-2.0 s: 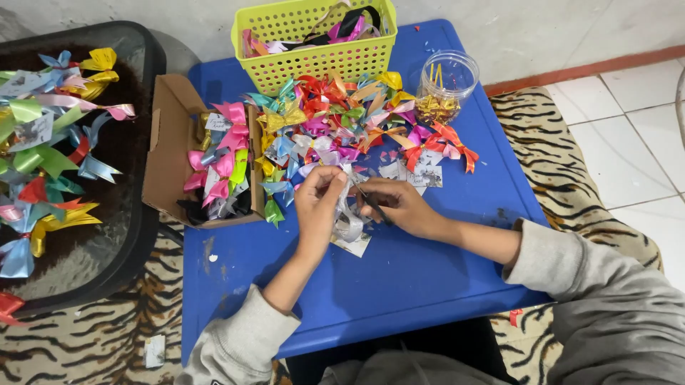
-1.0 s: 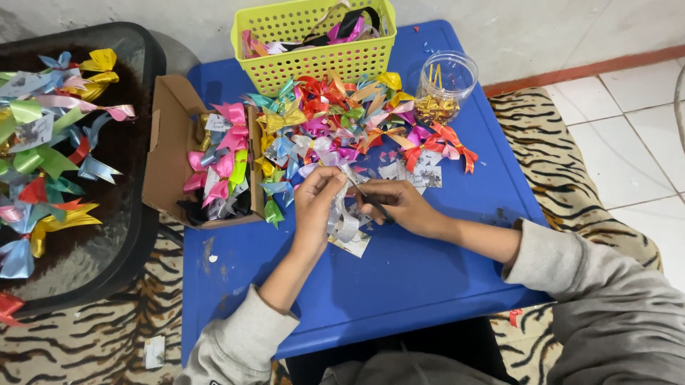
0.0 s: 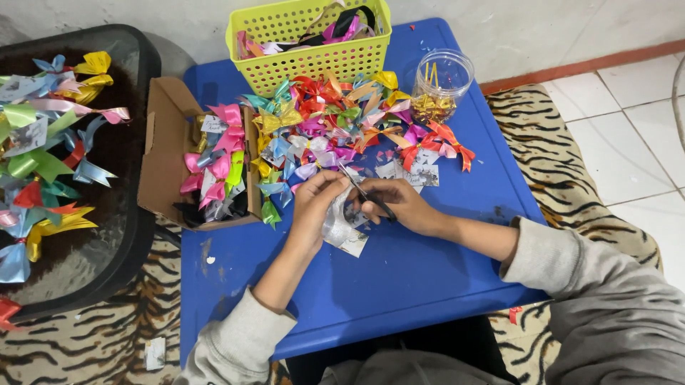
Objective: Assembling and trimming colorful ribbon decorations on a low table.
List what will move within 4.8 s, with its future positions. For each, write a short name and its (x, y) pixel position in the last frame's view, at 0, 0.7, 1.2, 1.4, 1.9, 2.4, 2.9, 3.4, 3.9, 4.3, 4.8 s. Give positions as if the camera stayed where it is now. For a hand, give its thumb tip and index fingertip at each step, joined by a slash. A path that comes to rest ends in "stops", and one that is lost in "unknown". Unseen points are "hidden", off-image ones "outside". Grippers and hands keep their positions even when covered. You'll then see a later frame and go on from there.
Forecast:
white satin ribbon: (336, 212) (326, 213) (328, 212) (326, 213) (327, 213) (321, 212) (319, 212) (320, 212) (314, 212) (311, 214) (327, 198)
left hand: (350, 180)/(351, 179) (338, 179)/(340, 179) (342, 179)/(344, 179) (340, 181)/(343, 179) (340, 180)/(342, 179) (342, 183)/(344, 182) (341, 180)/(341, 181) (342, 181)/(338, 185) (338, 179)/(333, 188) (335, 181)/(327, 188) (330, 170)/(332, 168)

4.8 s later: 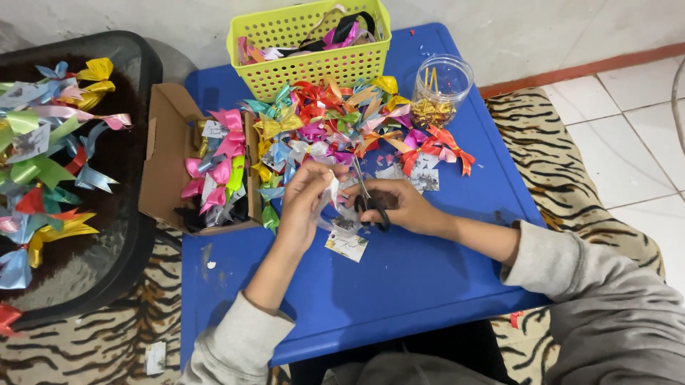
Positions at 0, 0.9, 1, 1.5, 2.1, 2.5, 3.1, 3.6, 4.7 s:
black-handled scissors: (366, 196) (349, 268) stops
white satin ribbon: (327, 201) (342, 210) (340, 210) (338, 209) (347, 184) (351, 177) (362, 198) (351, 171) (354, 162)
left hand: (330, 174)/(332, 172) (335, 175)/(335, 171) (336, 176)/(336, 172) (336, 176)/(334, 170) (331, 171)/(333, 164) (356, 188)/(355, 193) (365, 202)/(364, 209) (320, 172)/(330, 174) (352, 187)/(347, 176)
right hand: (359, 221)/(347, 195) (358, 272)/(339, 260) (358, 270)/(339, 260) (360, 248)/(339, 248) (372, 213)/(349, 198) (378, 182)/(362, 169) (372, 191)/(376, 199) (382, 167)/(385, 175) (371, 184)/(369, 179)

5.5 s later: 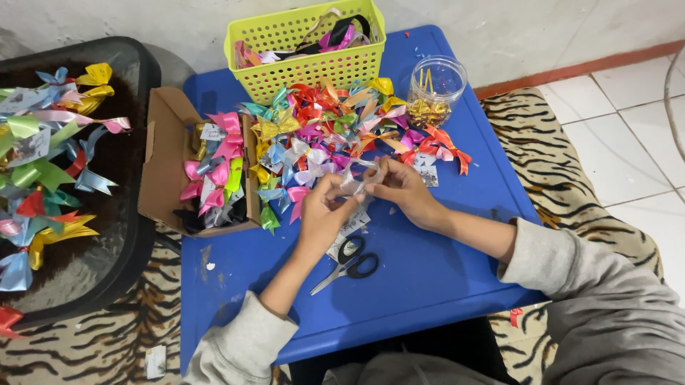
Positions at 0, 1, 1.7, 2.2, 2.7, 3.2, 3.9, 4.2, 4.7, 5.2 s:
white satin ribbon: (355, 176) (353, 176) (354, 178) (351, 179) (346, 174) (345, 176) (347, 176) (339, 172) stops
left hand: (363, 199)/(351, 190) (359, 194)/(356, 183) (355, 194)/(354, 189) (350, 189)/(350, 184) (342, 190)/(343, 183) (337, 184)/(340, 183) (348, 188)/(348, 181) (341, 186)/(342, 179) (346, 185)/(345, 181) (347, 186)/(347, 183)
right hand: (362, 188)/(375, 187) (362, 195)/(362, 185) (362, 191)/(361, 184) (357, 184)/(359, 179) (349, 180)/(354, 178) (351, 187)/(362, 185) (349, 191)/(351, 179) (353, 187)/(358, 181) (348, 193)/(351, 186) (348, 192)/(353, 189)

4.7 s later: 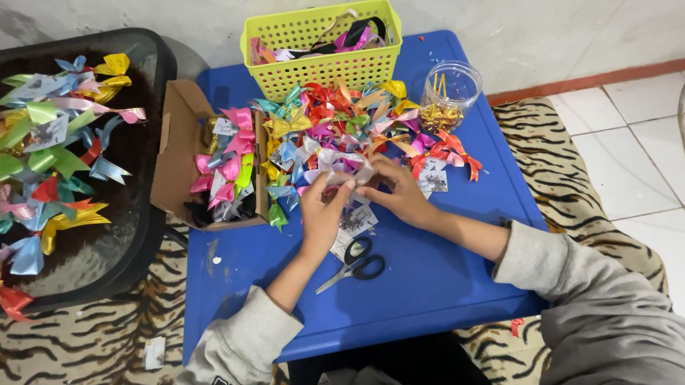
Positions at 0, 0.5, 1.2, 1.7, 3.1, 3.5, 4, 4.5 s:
white satin ribbon: (347, 171) (347, 171) (347, 171) (347, 174) (353, 181) (361, 185) (357, 192) (357, 195)
left hand: (354, 184)/(353, 180) (355, 185)/(355, 182) (358, 187)/(358, 181) (354, 184)/(352, 169) (357, 186)/(354, 178) (364, 196)/(360, 189) stops
right hand: (356, 192)/(359, 185) (356, 191)/(361, 187) (363, 190)/(371, 187) (361, 189)/(369, 185) (361, 183)/(362, 182) (379, 159)/(359, 181) (361, 187)/(365, 189) (360, 195)/(362, 189)

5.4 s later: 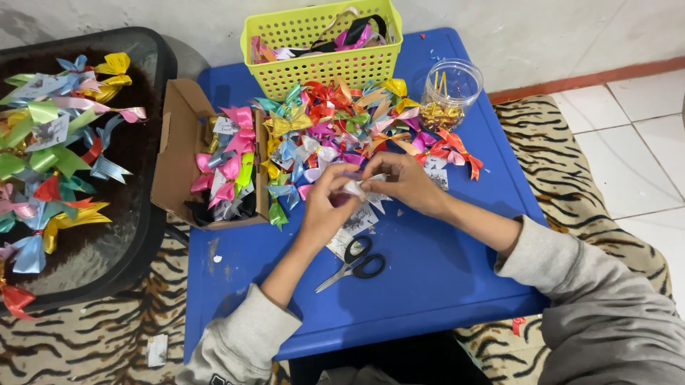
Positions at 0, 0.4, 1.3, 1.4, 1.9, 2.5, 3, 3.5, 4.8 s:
white satin ribbon: (361, 190) (361, 192) (365, 191) (366, 192) (361, 179) (364, 182) (366, 177) (355, 161) (355, 173)
left hand: (363, 200)/(360, 169) (356, 194)/(361, 177) (362, 201)/(361, 190) (361, 203)/(360, 194) (354, 184)/(356, 178) (356, 187)/(355, 179) (375, 201)/(357, 160) (346, 182)/(330, 154) (368, 192)/(358, 180)
right hand: (361, 188)/(363, 178) (361, 193)/(361, 179) (363, 195)/(357, 173) (363, 197)/(356, 173) (357, 202)/(357, 154) (360, 196)/(355, 161) (375, 160)/(371, 156) (390, 146)/(376, 149) (362, 186)/(367, 181)

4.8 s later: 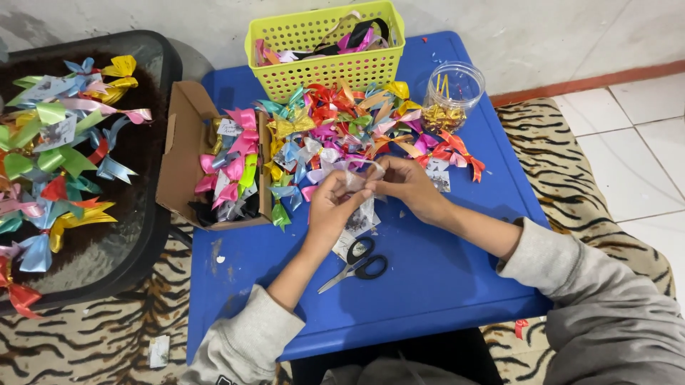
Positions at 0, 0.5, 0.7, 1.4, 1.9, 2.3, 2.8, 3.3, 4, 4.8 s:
white satin ribbon: (359, 175) (360, 177) (361, 178) (360, 177) (373, 186) (366, 196) (371, 204) (375, 207) stops
left hand: (372, 194)/(362, 182) (365, 188)/(359, 176) (364, 189)/(360, 177) (362, 192)/(358, 186) (370, 198)/(366, 192) (368, 199)/(367, 193) (374, 204)/(374, 196) (374, 212)/(376, 198) stops
right hand: (366, 188)/(371, 183) (367, 193)/(368, 181) (366, 190)/(368, 183) (369, 188)/(375, 186) (387, 151)/(371, 180) (368, 193)/(369, 193) (376, 204)/(377, 195) stops

